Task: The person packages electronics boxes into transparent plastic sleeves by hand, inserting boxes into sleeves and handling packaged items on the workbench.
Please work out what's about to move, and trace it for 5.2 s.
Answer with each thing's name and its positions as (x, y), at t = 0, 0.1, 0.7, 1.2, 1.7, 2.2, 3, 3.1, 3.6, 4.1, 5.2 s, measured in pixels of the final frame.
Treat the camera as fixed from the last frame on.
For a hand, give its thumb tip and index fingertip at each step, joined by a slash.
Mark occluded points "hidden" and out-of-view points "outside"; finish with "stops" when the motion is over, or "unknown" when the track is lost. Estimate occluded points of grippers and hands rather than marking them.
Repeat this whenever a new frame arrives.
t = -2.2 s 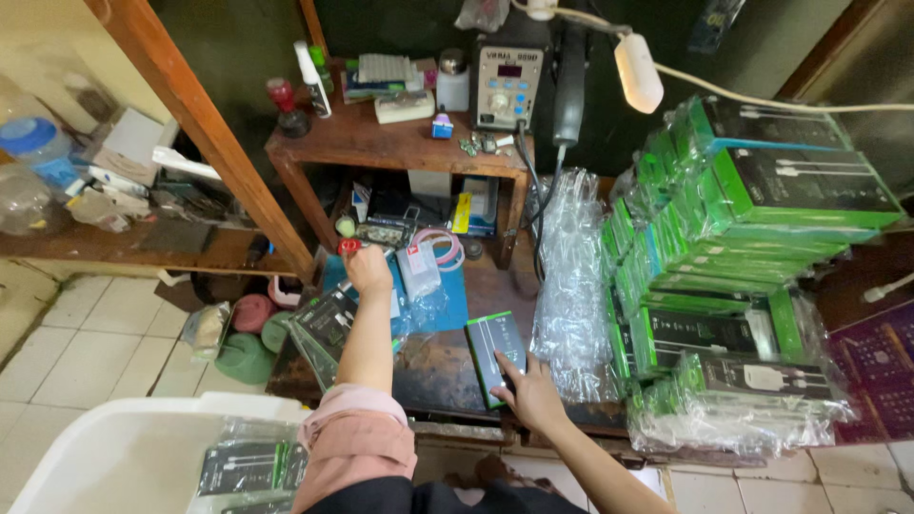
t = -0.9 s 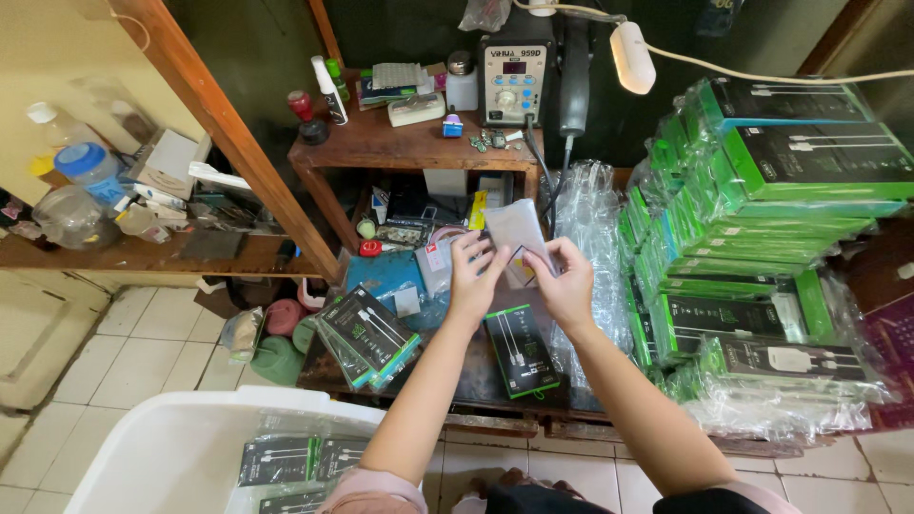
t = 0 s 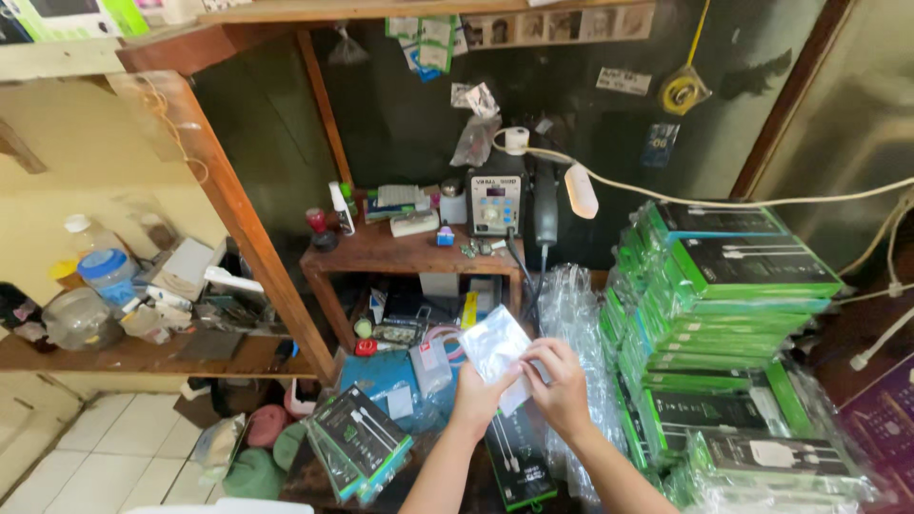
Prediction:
pack of folded clear plastic sleeves: (498, 354) (501, 359) (499, 403) (501, 405) (498, 408) (467, 399) (479, 405) (490, 411) (500, 402) (499, 402) (526, 399)
left hand: (517, 370)/(511, 353) (509, 361)/(510, 349) (459, 358)/(498, 374) (477, 341)/(496, 379) (483, 343)/(498, 381) (465, 362)/(463, 379) (428, 367)/(478, 369) (432, 380)/(489, 376) (481, 405)/(481, 396) (478, 395)/(470, 398) (513, 398)/(507, 399)
right hand: (521, 361)/(525, 354) (527, 368)/(530, 363) (509, 400)/(507, 397) (509, 412)/(517, 417) (511, 415)/(518, 419) (511, 428)/(515, 428) (528, 418)/(534, 391) (539, 414)/(548, 388) (561, 394)/(565, 386) (556, 404)/(556, 396) (532, 403)/(540, 400)

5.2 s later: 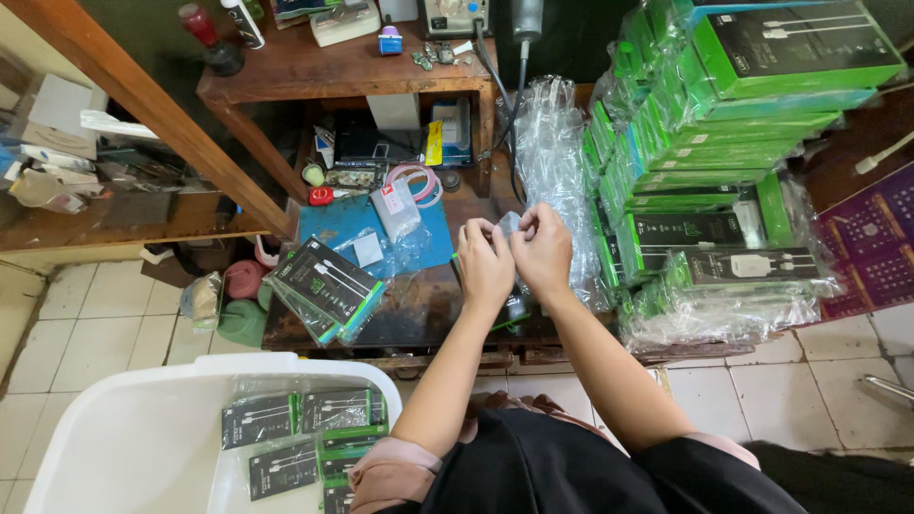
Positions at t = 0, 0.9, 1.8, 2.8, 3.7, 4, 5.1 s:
pack of folded clear plastic sleeves: (510, 228) (506, 249) (490, 234) (506, 219) (504, 228) (493, 225) (379, 242)
left hand: (496, 229)/(489, 230) (523, 288)/(485, 200) (485, 262)/(483, 194) (480, 249)/(488, 202) (516, 263)/(501, 198) (494, 252)/(493, 218) (423, 225)/(432, 218)
right hand: (516, 231)/(525, 228) (542, 229)/(519, 223) (503, 230)/(507, 215) (533, 206)/(537, 201) (525, 210)/(530, 204) (519, 201)/(523, 200) (605, 169)/(613, 165)

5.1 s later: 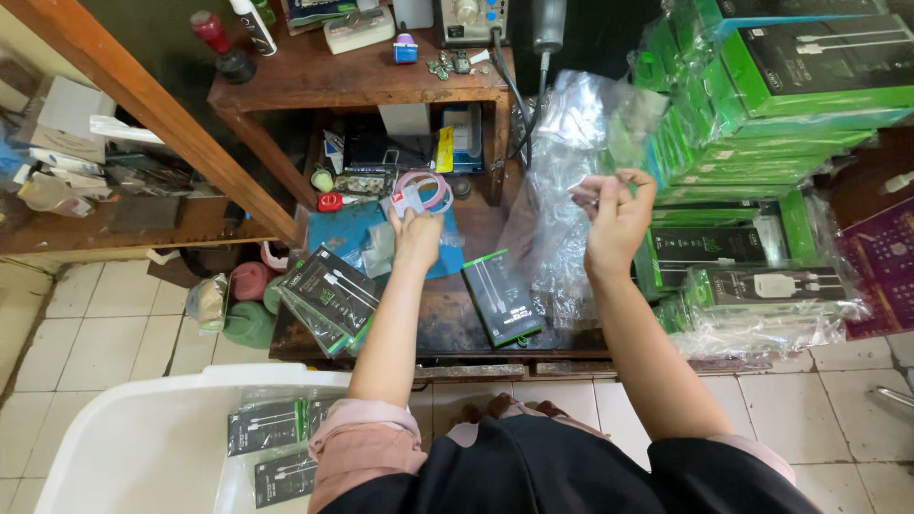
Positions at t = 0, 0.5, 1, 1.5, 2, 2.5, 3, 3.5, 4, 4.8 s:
green and black cable box: (503, 297) (503, 297) (503, 297) (503, 297) (503, 297) (503, 297) (504, 301) (504, 301) (518, 293) (618, 274)
pack of folded clear plastic sleeves: (386, 248) (421, 287) stops
single clear plastic sleeve: (578, 178) (529, 228) (493, 227) (476, 237) (453, 208) (448, 214) (477, 245) (485, 255) (489, 240) (520, 273)
left hand: (429, 229)/(438, 222) (506, 204)/(511, 187) (447, 170)/(453, 161) (432, 170)/(439, 166) (357, 172)/(355, 167) (354, 172)/(355, 160) (454, 196)/(447, 185) (471, 208)/(480, 199) (459, 183)/(470, 178) (515, 160)/(530, 160)
right hand: (617, 179)/(626, 175) (554, 201)/(554, 188) (524, 303)/(522, 299) (536, 296)/(535, 295) (578, 231)/(578, 236) (549, 290)/(547, 280) (504, 280)/(495, 258) (483, 307)/(506, 244) (496, 279)/(517, 221) (579, 241)/(561, 197)

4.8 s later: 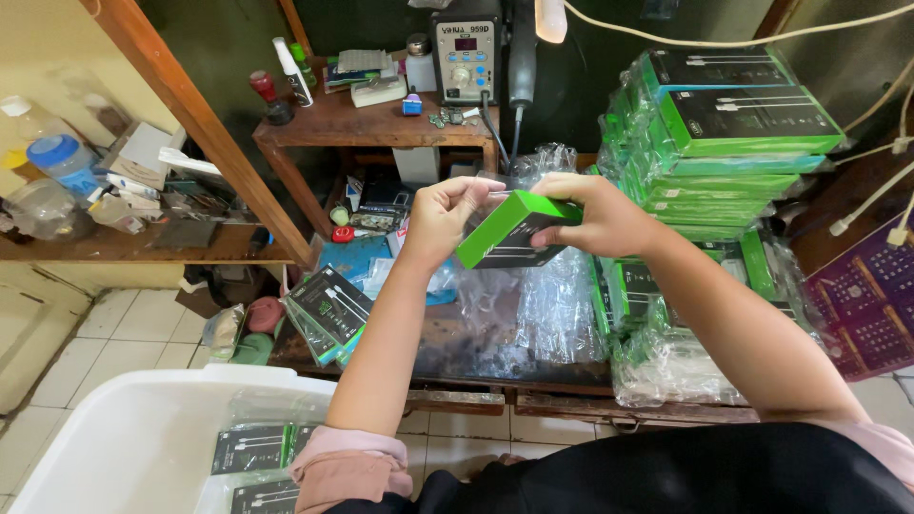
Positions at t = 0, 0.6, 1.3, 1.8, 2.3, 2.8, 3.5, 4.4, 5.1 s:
green and black cable box: (520, 231) (636, 127) (601, 188) (586, 203) (589, 237) (590, 248) (587, 246) (592, 262) (589, 260)
single clear plastic sleeve: (488, 286) (489, 266) (474, 274) (478, 276) (480, 283) (479, 304) (474, 322) (477, 317) (469, 323)
left hand: (484, 186)/(499, 189) (506, 208)/(504, 190) (502, 214)/(502, 196) (499, 217)/(508, 222) (504, 211)/(514, 241) (514, 267)/(526, 241) (517, 264)/(527, 211) (522, 267)/(537, 235) (519, 269)/(536, 220)
right hand: (535, 253)/(519, 215) (644, 161)/(654, 113) (606, 195)/(610, 128) (591, 210)/(576, 147) (586, 240)/(554, 189) (583, 257)/(547, 211) (583, 252)/(547, 204) (596, 268)/(553, 223) (589, 266)/(544, 222)

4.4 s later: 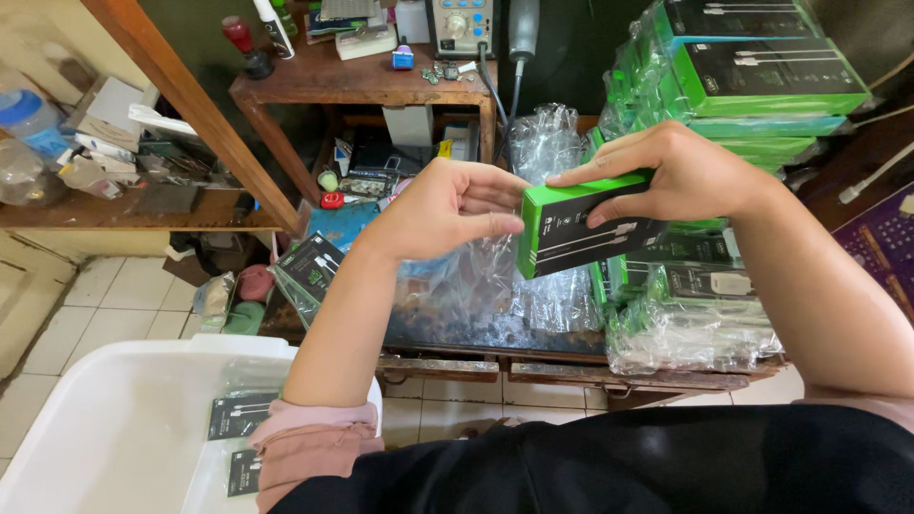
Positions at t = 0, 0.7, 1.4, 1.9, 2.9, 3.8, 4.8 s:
green and black cable box: (591, 224) (589, 222) (570, 211) (574, 198) (548, 182) (490, 133) (466, 143)
single clear plastic sleeve: (468, 283) (460, 288) (463, 266) (471, 252) (493, 239) (481, 165) (466, 128)
left hand: (516, 229)/(533, 195) (513, 231)/(532, 178) (518, 213)/(515, 177) (510, 177)/(494, 160) (518, 225)/(503, 133) (513, 181)/(452, 113) (502, 182)/(427, 128)
right hand: (595, 230)/(551, 181) (587, 228)/(540, 180) (575, 219)/(528, 173) (555, 192)/(534, 148) (517, 172)/(522, 120) (504, 116)/(524, 73) (490, 125)/(504, 112)

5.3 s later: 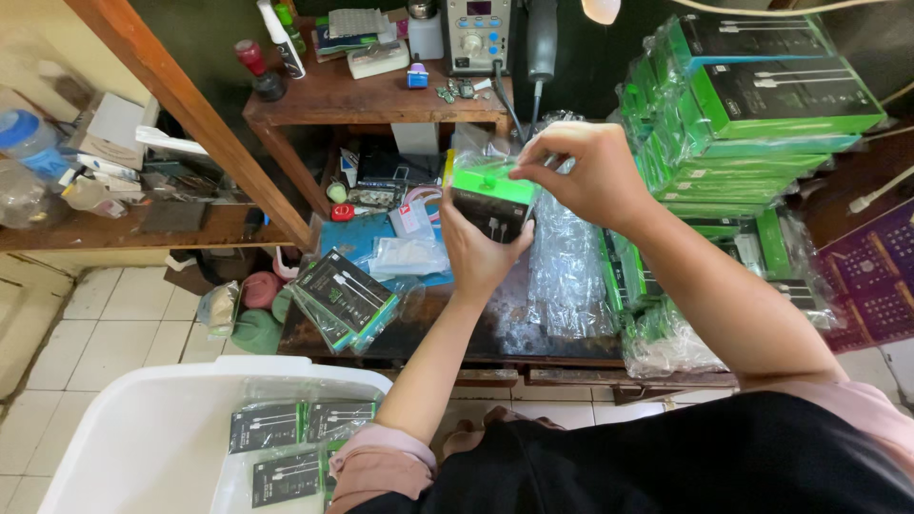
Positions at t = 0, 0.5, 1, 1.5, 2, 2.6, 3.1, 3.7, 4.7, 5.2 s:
green and black cable box: (493, 203) (497, 221) (508, 234) (522, 248) (508, 244) (520, 239) (513, 260) (497, 292) stops
single clear plastic sleeve: (491, 178) (497, 187) (513, 195) (530, 200) (521, 202) (525, 209) (512, 219) (499, 253) (490, 251) (492, 283)
left hand: (530, 222)/(450, 179) (533, 253)/(459, 213) (520, 261)/(476, 207) (511, 203)/(506, 203) (511, 200)/(500, 196) (508, 210)/(500, 208) (494, 216)/(501, 221) (476, 210)/(493, 212) (464, 279)/(461, 280) (482, 314)/(475, 287)
right hand: (518, 171)/(525, 161) (518, 166)/(528, 157) (529, 174)/(543, 163) (543, 206)/(561, 148) (531, 211)/(533, 205) (551, 187)/(546, 185) (535, 213)/(535, 210) (542, 201)/(532, 202) (520, 274)/(514, 265) (509, 314)/(508, 286)

